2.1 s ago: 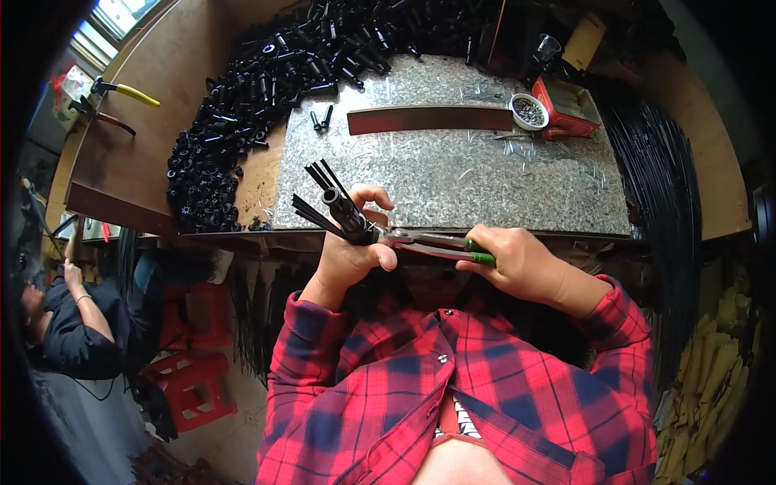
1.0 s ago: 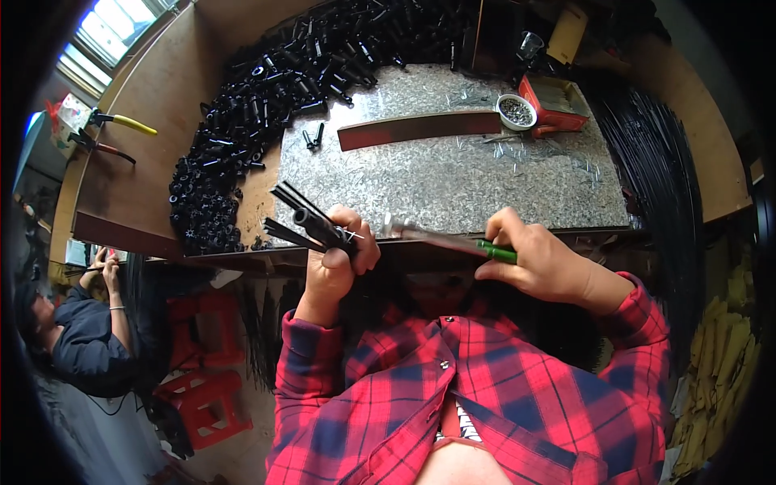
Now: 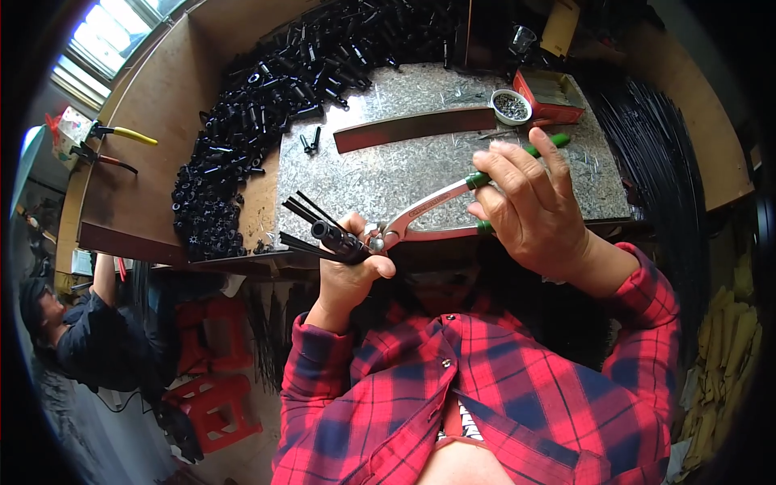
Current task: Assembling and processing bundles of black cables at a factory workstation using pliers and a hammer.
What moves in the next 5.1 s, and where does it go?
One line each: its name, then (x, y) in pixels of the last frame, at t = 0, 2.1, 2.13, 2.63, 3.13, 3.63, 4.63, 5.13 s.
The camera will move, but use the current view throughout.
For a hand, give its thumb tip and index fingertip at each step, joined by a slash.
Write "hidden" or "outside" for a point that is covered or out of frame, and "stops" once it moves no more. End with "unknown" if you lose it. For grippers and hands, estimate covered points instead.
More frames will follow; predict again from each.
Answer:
green-handled pincer pliers: (451, 211) (458, 275) (456, 274) (449, 257) (452, 245) (496, 90) (462, 108) (440, 236)
bundle of black rods with a hub: (332, 239) (359, 249) (356, 250) (359, 252) (361, 244) (362, 265) (354, 249) (369, 250)
left hand: (394, 269)/(363, 246) (411, 302)/(407, 253) (410, 299)/(403, 249) (406, 301)/(398, 240) (415, 269)/(395, 231) (417, 298)/(400, 242) (416, 270)/(381, 216) (430, 274)/(392, 217)
right hand: (478, 205)/(495, 195) (503, 313)/(498, 301) (500, 311)/(491, 286) (493, 270)/(462, 252) (477, 248)/(482, 236) (519, 103)/(522, 99) (458, 147)/(458, 147) (399, 262)/(397, 249)

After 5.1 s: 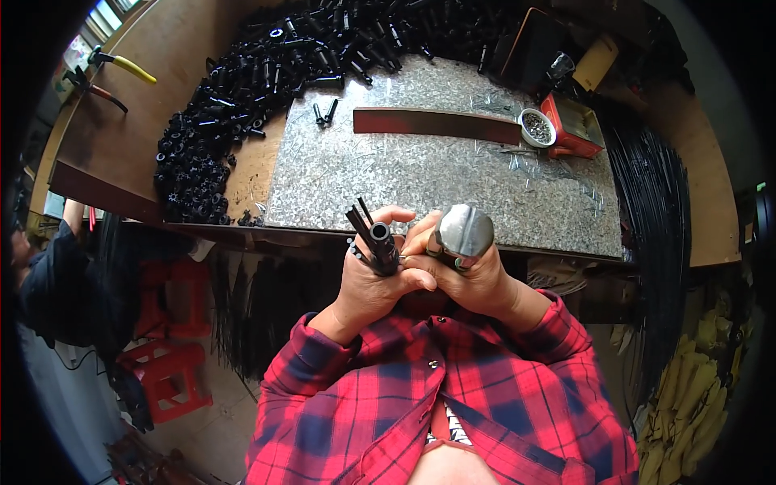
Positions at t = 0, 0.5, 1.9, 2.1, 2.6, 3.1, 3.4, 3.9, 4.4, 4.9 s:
green-handled pincer pliers: (458, 245) (477, 198) (407, 252) (427, 249) (441, 260) (403, 244) (414, 281) (422, 282) (441, 275) (464, 286)
bundle of black rods with a hub: (377, 245) (367, 262) (371, 251) (351, 256) (349, 259) (323, 256) (289, 254) (320, 251) (332, 240) (335, 248)
left hand: (440, 283)/(407, 214) (427, 293)/(408, 227) (410, 295)/(393, 212) (397, 303)/(380, 205) (398, 311)/(383, 208) (368, 310)/(372, 207) (335, 305)/(357, 223) (373, 307)/(387, 242) (403, 281)/(383, 225) (404, 283)/(390, 251)
right hand: (409, 264)/(410, 250) (418, 241)/(416, 242) (402, 264)/(399, 258) (391, 268)/(388, 258) (386, 275)/(390, 263) (392, 285)/(401, 257) (451, 285)/(428, 235) (466, 271)/(436, 227) (465, 279)/(436, 229) (472, 288)/(446, 242)

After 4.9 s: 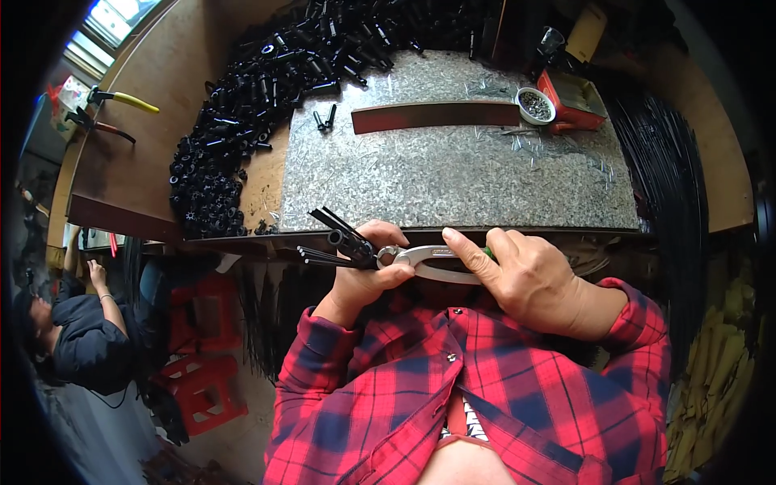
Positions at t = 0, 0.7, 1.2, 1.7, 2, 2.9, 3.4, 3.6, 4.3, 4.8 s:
green-handled pincer pliers: (451, 263) (472, 198) (551, 183) stops
bundle of black rods with a hub: (347, 246) (269, 231) (348, 244) (589, 230) (462, 237) (434, 225) (429, 211) (433, 195) (450, 203) (438, 226)
small black plastic end cap: hidden hidden hidden hidden hidden hidden hidden hidden (326, 86) (367, 117)
left hand: (416, 274)/(401, 243) (251, 251)/(318, 194) (208, 239)/(260, 193) (462, 344)/(483, 301) (420, 256)/(378, 154) (420, 183)/(410, 154) (272, 100)/(273, 95) (271, 134)/(266, 134) (307, 99)/(314, 78) (369, 145)/(363, 85)
right hand: (484, 272)/(451, 228) (483, 228)/(480, 173) (449, 315)/(435, 281) (560, 261)/(543, 232) (427, 295)/(444, 284) (426, 218)/(430, 206) (430, 176)/(426, 168) (434, 159)/(430, 152) (437, 159)/(434, 160) (418, 182)/(411, 178)

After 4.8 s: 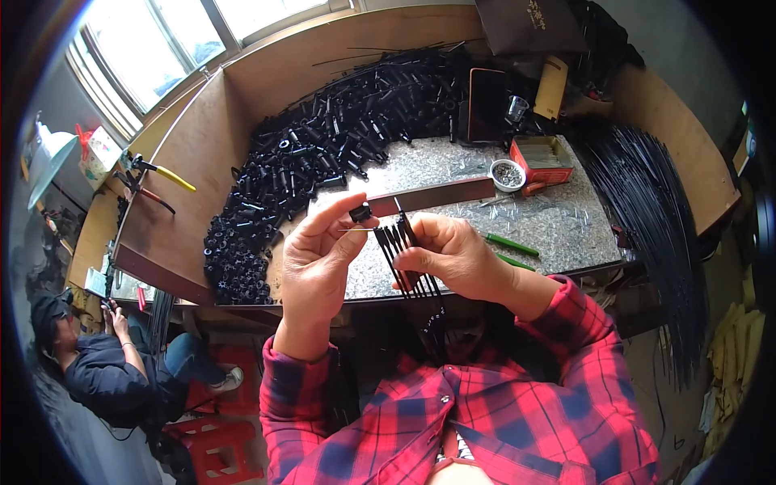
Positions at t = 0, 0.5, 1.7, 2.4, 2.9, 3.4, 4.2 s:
left hand: (363, 232)/(356, 190) (355, 234)/(355, 196) (354, 226)/(358, 194) (375, 240)/(370, 202) (371, 238)/(364, 203) (371, 235)/(366, 206) (362, 234)/(377, 204)

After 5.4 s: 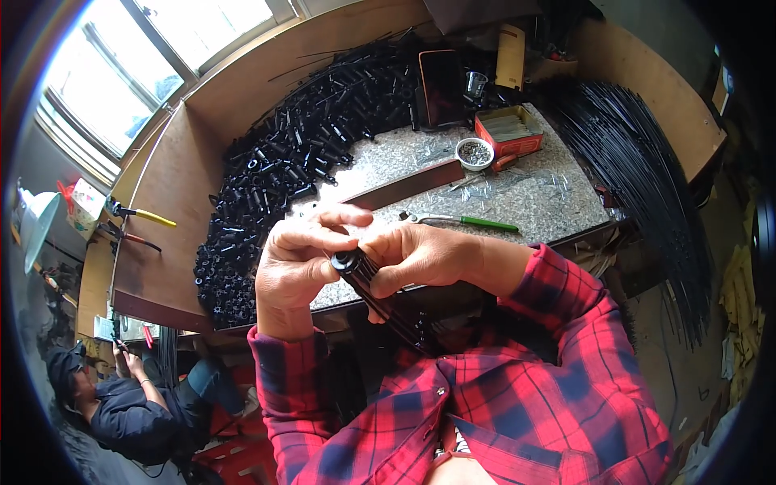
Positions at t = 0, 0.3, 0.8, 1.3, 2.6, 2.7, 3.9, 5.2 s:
green-handled pincer pliers: (462, 222) (462, 222) (462, 222) (462, 222) (462, 222) (462, 222) (458, 226) (425, 253)
bundle of black rods with a hub: (386, 303) (382, 274) (336, 265) (323, 278) (334, 294) (334, 294) (337, 309) (363, 310)
small black plastic end cap: (344, 259) (326, 214) (300, 260) (299, 277) (304, 289) (304, 290) (331, 301) (355, 303)
left hand: (330, 279)/(344, 240) (319, 228)/(320, 193) (316, 270)/(299, 250) (309, 285)/(301, 264) (323, 279)/(311, 278) (322, 279)/(311, 279) (355, 293)/(347, 296) (387, 300)/(352, 268)
right hand: (370, 289)/(360, 288) (348, 259)/(357, 254) (327, 284)/(336, 282) (320, 291)/(326, 289) (333, 301)/(333, 288) (333, 302)/(333, 288) (460, 243)/(463, 219) (444, 242)/(445, 226)

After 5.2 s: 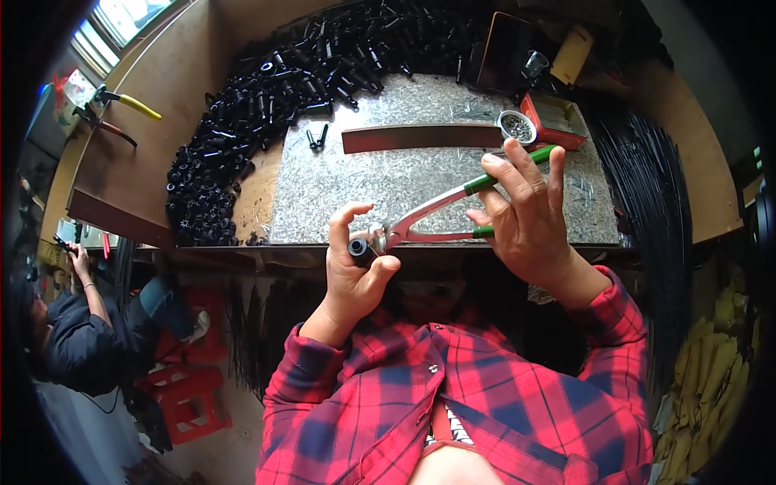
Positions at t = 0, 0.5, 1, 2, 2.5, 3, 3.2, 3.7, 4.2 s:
green-handled pincer pliers: (451, 212) (455, 236) (458, 310) (439, 278) (437, 277) (504, 121) (498, 108) (488, 114) (468, 216)
bundle of black rods with a hub: (366, 258) (368, 257) (378, 282) (370, 276) (370, 276) (359, 280) (355, 286) (354, 285) (375, 277)
small black plastic end cap: (359, 247) (359, 250) (369, 275) (362, 269) (362, 269) (353, 272) (348, 278) (346, 277) (370, 268)
left hand: (400, 254)/(363, 205) (412, 249)/(379, 226) (410, 322)/(393, 269) (412, 310)/(391, 252) (413, 292)/(388, 248) (407, 293)/(372, 233) (400, 306)/(364, 235) (404, 297)/(362, 235) (427, 294)/(379, 225)
right hand: (479, 207)/(490, 190) (479, 240)/(505, 232) (479, 352)/(471, 334) (478, 292)/(449, 264) (448, 297)/(461, 276) (524, 142)/(528, 134) (519, 125)/(523, 122) (516, 126)/(513, 119) (412, 251)/(412, 240)

